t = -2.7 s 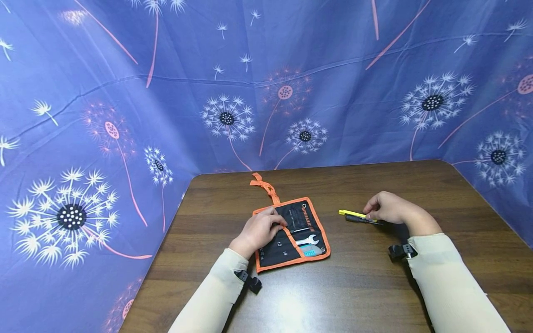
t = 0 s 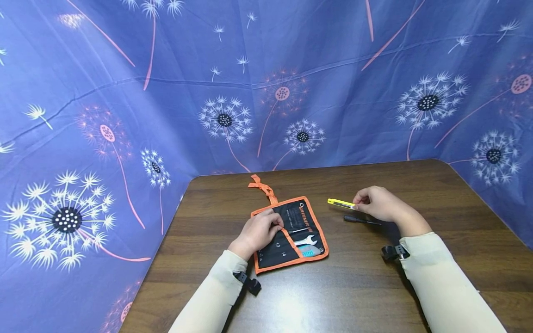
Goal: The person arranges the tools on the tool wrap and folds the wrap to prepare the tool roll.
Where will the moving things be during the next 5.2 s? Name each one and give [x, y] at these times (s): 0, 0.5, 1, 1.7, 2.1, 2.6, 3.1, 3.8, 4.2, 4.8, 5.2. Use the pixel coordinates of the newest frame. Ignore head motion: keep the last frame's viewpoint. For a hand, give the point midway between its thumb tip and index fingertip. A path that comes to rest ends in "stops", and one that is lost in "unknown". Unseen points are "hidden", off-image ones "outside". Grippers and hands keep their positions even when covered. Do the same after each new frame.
yellow utility knife: [344, 203] [337, 203] [328, 207] [314, 212] [307, 217] [302, 221] [299, 222] [298, 223] stops
right hand: [363, 209] [355, 209] [345, 210] [331, 214] [324, 219] [318, 222] [312, 222] [308, 220] [304, 221] stops

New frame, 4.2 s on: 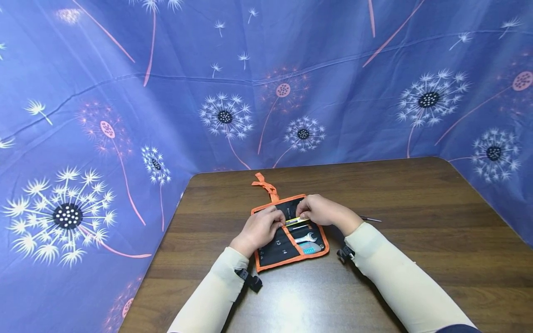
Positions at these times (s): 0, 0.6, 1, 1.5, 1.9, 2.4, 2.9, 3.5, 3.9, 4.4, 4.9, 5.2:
right hand: [305, 219] [303, 220] [302, 220] [308, 222] [308, 224] [301, 227] [308, 226] [309, 226] [307, 228] [299, 229] [305, 223] [320, 215]

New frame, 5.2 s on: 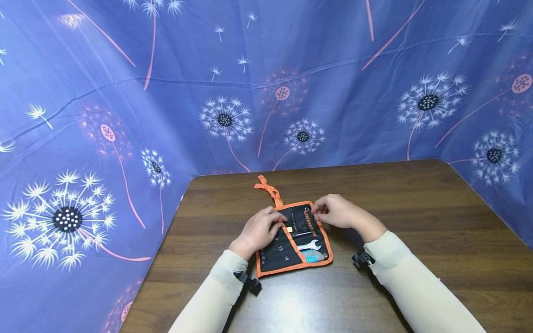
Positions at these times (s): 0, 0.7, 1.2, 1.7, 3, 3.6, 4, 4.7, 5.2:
black-handled screwdriver: [363, 220] [363, 220] [360, 219] [359, 219] [354, 213] [343, 207] [336, 207] [320, 208] [310, 209]
right hand: [320, 217] [351, 211] [368, 221] [367, 224] [362, 217] [349, 211] [342, 210] [327, 211] [316, 212]

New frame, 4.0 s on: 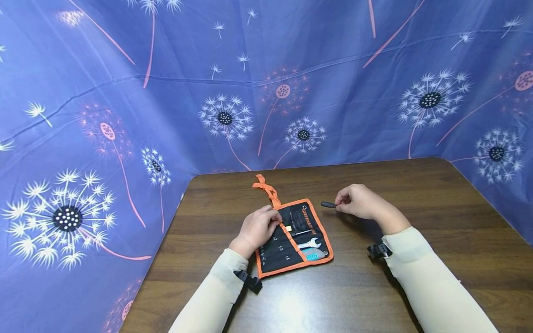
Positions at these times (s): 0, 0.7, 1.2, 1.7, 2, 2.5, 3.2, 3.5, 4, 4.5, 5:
black-handled screwdriver: [336, 206] [321, 207] [311, 208] [304, 211] [300, 214] [295, 216] [294, 219] stops
right hand: [343, 209] [328, 210] [317, 211] [308, 213] [305, 216] [301, 218] [298, 220] [297, 220] [294, 220] [300, 220] [300, 219]

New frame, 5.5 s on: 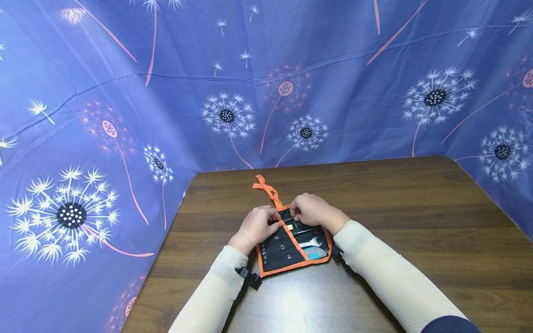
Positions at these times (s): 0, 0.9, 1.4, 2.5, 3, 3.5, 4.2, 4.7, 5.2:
left hand: [285, 224] [286, 224] [286, 224] [287, 224] [287, 224] [287, 224] [287, 224] [279, 238] [281, 242]
right hand: [301, 220] [294, 222] [302, 221] [300, 223] [295, 221] [293, 224] [294, 223] [310, 234] [321, 242]

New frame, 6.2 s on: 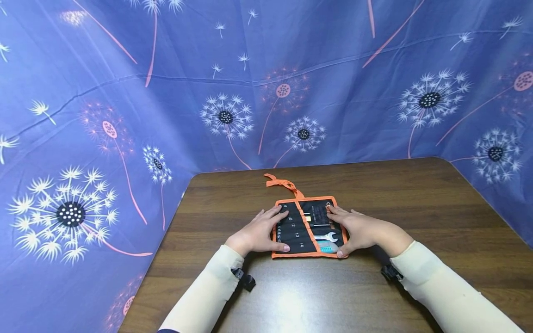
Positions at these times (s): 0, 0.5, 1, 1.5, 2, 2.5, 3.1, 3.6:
left hand: [294, 231] [294, 233] [295, 243] [289, 253] [286, 251] [285, 241] [285, 233] [285, 230]

